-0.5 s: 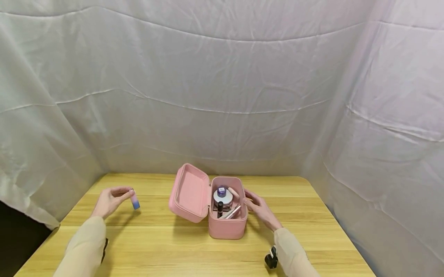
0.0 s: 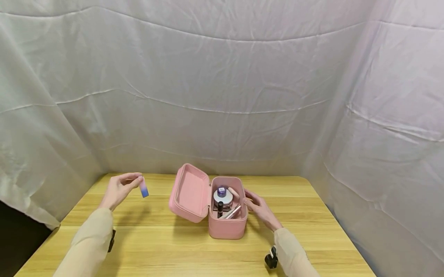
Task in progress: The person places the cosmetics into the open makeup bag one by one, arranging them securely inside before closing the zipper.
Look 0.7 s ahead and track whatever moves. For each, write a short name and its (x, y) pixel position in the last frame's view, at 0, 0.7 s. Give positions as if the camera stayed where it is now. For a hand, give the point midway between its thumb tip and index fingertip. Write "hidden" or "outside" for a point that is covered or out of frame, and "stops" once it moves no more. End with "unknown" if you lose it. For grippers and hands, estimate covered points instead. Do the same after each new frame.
small pink and blue gradient cosmetic tube: (143, 188) (160, 173)
left hand: (144, 177) (161, 161)

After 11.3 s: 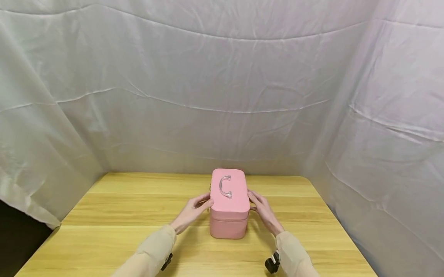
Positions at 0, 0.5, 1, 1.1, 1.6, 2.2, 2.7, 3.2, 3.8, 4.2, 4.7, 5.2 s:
left hand: (214, 197) (216, 198) (212, 201) (212, 201) (212, 205) (210, 209) (210, 215) (212, 221) (216, 225) (225, 227) (229, 227) (229, 226)
right hand: (248, 191) (246, 193) (245, 191) (244, 193) (241, 199) (240, 203) stops

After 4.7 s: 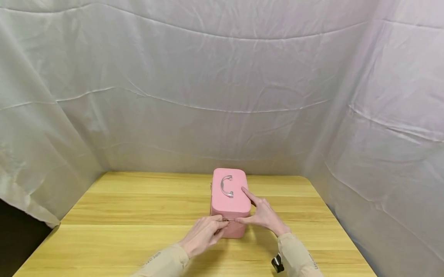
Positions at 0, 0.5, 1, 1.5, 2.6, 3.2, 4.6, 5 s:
left hand: (229, 226) (229, 226) (217, 197) stops
right hand: (240, 203) (240, 203) (240, 203) (240, 202) (230, 229) (232, 228) (238, 227) (249, 226)

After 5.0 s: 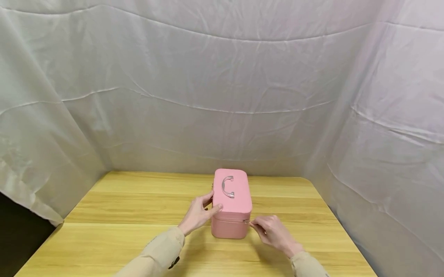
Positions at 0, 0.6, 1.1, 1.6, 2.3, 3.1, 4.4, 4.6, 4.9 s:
left hand: (219, 197) (219, 198) (219, 198) (219, 198) (211, 194) (209, 194) (220, 198) stops
right hand: (251, 226) (252, 225) (248, 226) (246, 225) (234, 233) (230, 232) (238, 219) stops

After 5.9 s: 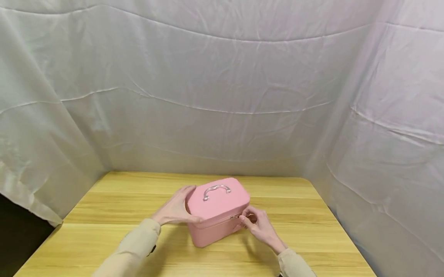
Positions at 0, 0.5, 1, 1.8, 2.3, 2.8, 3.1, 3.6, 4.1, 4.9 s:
pink makeup case with silver handle: (217, 210) (214, 212) (214, 211) (211, 210) (209, 208) stops
left hand: (200, 202) (194, 199) (191, 197) (191, 195) (190, 191) (191, 189) (191, 189) (192, 187) (187, 189) (196, 192)
right hand: (242, 218) (246, 217) (245, 216) (242, 218) (242, 220) (244, 220) (245, 218) (245, 216) (244, 216) (232, 223)

